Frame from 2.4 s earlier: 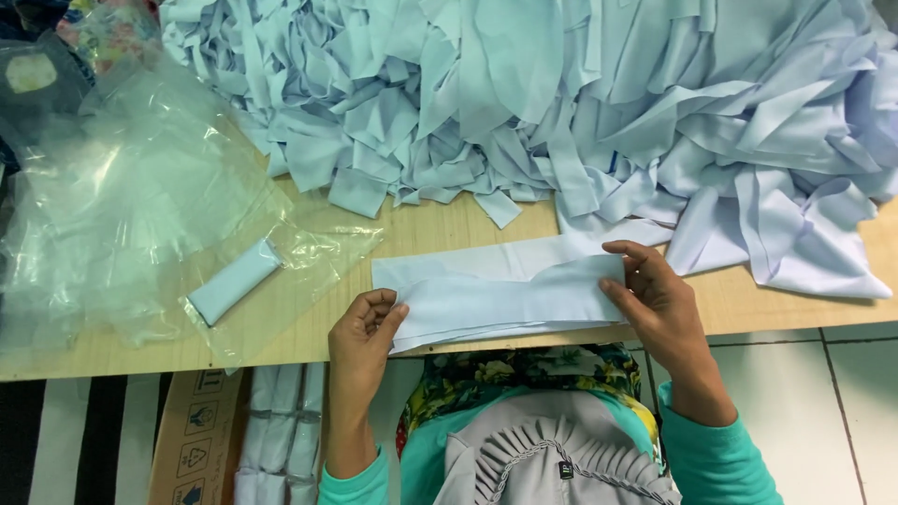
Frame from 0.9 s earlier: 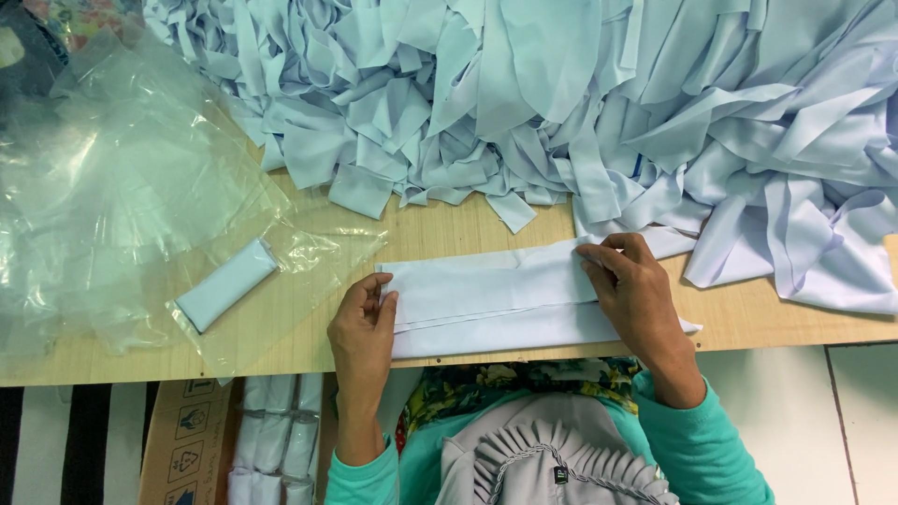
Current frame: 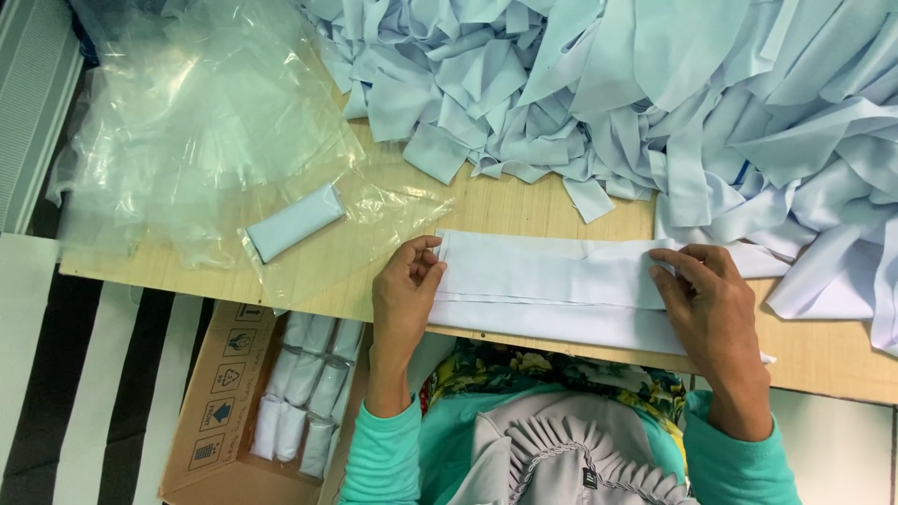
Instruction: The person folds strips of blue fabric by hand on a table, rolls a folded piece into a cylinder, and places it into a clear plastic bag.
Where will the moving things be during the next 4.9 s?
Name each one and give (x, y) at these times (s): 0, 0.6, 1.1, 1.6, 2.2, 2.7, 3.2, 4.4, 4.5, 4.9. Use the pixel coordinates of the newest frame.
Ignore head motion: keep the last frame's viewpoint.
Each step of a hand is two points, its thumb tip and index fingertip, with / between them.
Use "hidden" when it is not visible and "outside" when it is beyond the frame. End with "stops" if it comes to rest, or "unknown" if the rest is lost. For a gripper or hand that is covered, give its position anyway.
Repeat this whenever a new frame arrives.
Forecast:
pale blue fabric strip: (550, 271) (553, 274) (553, 273) (576, 273) (608, 289) (609, 382) (590, 402) (581, 383) stops
stack of pale blue fabric strips: (550, 323) (550, 323) (550, 323) (550, 323) (550, 323) (550, 323) (576, 297) (588, 291) stops
left hand: (441, 266)/(438, 242) (439, 267)/(437, 246) (439, 268)/(440, 248) (554, 290)/(560, 238) (509, 315)/(513, 305) (508, 414)/(503, 400) (518, 432)/(520, 419) (518, 412)/(518, 401) (515, 404)/(512, 395) (513, 403)/(510, 394)
right hand: (659, 273)/(655, 254) (681, 279)/(671, 254) (673, 282)/(670, 245) (646, 291)/(642, 251) (750, 272)/(779, 241) (731, 380)/(703, 355) (671, 395)/(648, 381) (682, 360)/(646, 311) (684, 367)/(650, 356) (693, 369)/(653, 322)

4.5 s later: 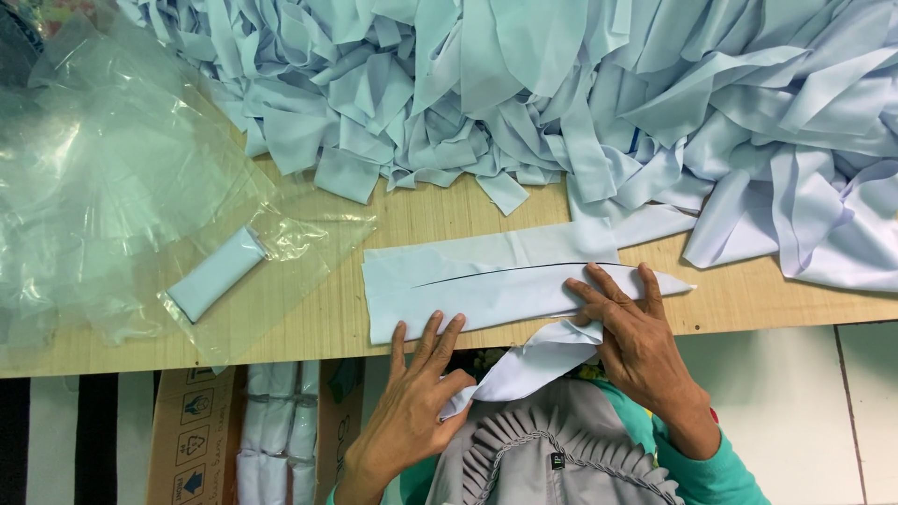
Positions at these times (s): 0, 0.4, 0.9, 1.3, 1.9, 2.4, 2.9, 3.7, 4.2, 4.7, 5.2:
pale blue fabric strip: (525, 366) (526, 366) (509, 350) (479, 256) (476, 268) (476, 265) (475, 265) (491, 262) (491, 269) stops
stack of pale blue fabric strips: (497, 281) (496, 283) (463, 318) (463, 318) (463, 318) (463, 318) (463, 318) (533, 312) (557, 303) (553, 294) (561, 298)
left hand: (471, 401)/(466, 394) (469, 400)/(464, 392) (429, 391)/(435, 371) (345, 292)/(372, 265) (375, 306)/(392, 299) (382, 306)/(397, 300) (368, 313)/(396, 300) (426, 304)/(449, 284) (610, 326)/(603, 256) (605, 327)/(610, 266) (610, 329)/(612, 267)
right hand: (618, 328)/(585, 326) (627, 328)/(580, 293) (634, 326)/(599, 318) (619, 242)/(585, 239) (598, 271)/(574, 262) (599, 259)/(584, 242) (598, 262)/(583, 240) (669, 265)/(663, 237) (688, 311)/(707, 292) (676, 296)/(673, 276) (615, 299)/(612, 274)

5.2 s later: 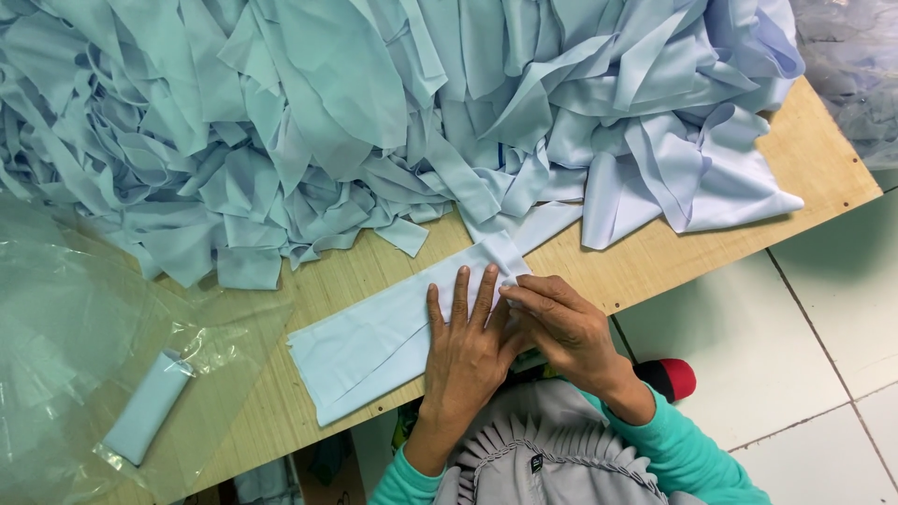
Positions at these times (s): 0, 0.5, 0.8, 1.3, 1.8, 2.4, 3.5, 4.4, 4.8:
pale blue fabric strip: (401, 317) (398, 314) (396, 314) (396, 315) (386, 322) (378, 324) (377, 323) (371, 334) (366, 334)
stack of pale blue fabric strips: (408, 362) (407, 363) (403, 361) (402, 361) (392, 370) (387, 375) (383, 372) (370, 388) (368, 389)
left hand: (535, 335)/(515, 278) (510, 331)/(484, 287) (511, 324)/(495, 295) (509, 323)/(495, 296) (490, 321)/(474, 277) (465, 311)/(455, 273) (470, 330)/(459, 300) (447, 310)/(427, 272) (439, 310)/(424, 258)
right hand: (521, 311)/(507, 291) (528, 304)/(515, 265) (546, 281)/(525, 255) (507, 288)/(524, 278) (497, 304)/(495, 247) (504, 330)/(480, 265) (505, 316)/(483, 256) (467, 345)/(464, 331) (463, 348)/(461, 344)

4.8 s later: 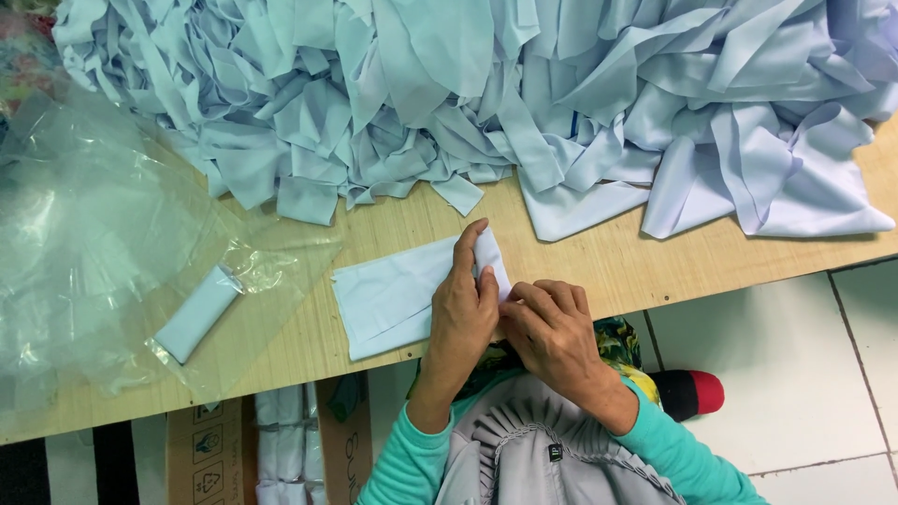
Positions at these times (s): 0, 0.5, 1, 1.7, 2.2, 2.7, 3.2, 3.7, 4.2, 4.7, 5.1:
pale blue fabric strip: (413, 281) (401, 287) (392, 291) (411, 271) (413, 278) (412, 281) (424, 266) (445, 289) (440, 288) stops
stack of pale blue fabric strips: (410, 330) (391, 340) (383, 344) (442, 309) (389, 334) (388, 335) (481, 292) (451, 326) (447, 325) (439, 326) (439, 327)
left hand: (488, 270)/(482, 216) (473, 269)/(458, 215) (453, 270)/(449, 235) (423, 317)/(415, 291) (489, 319)/(475, 280) (483, 320)/(475, 281) (473, 292)/(471, 243) (469, 227)/(475, 233) (458, 235)/(454, 243) (449, 255)/(468, 222) (448, 251)/(458, 241)
right hand: (502, 313)/(501, 308) (505, 314)/(502, 317) (496, 313)/(490, 312) (488, 312)/(486, 311) (515, 296)/(512, 282) (490, 303)/(510, 292) (512, 267)/(517, 258) (512, 269)/(510, 256) (508, 290)/(484, 278) (487, 288)/(484, 276) (480, 285)/(498, 263)

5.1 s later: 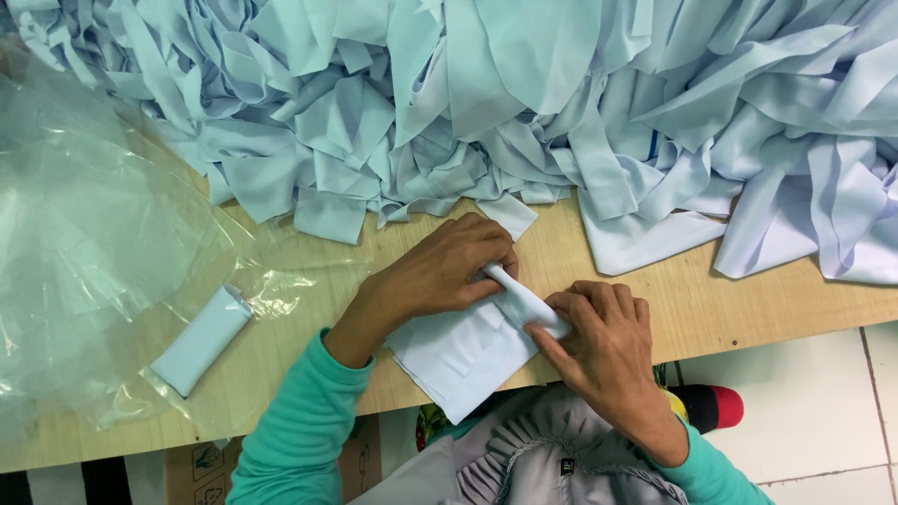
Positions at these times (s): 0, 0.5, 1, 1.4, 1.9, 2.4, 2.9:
pale blue fabric strip: (481, 331) (514, 302) (513, 304) (512, 309) (510, 313) (512, 304) (515, 307)
stack of pale blue fabric strips: (487, 376) (545, 338) (548, 337) (546, 343) (542, 351) (540, 339) (534, 345)
left hand: (496, 288)/(509, 278) (514, 286)/(528, 189) (502, 285)/(518, 256) (503, 306)/(498, 280) (497, 306)/(516, 268) (489, 298)/(515, 278) (492, 327)/(497, 305)
right hand: (531, 328)/(552, 303) (557, 267)/(557, 249) (558, 269)/(549, 263) (567, 296)/(539, 284) (539, 302)/(543, 266) (550, 290)/(541, 280) (575, 322)/(537, 313)

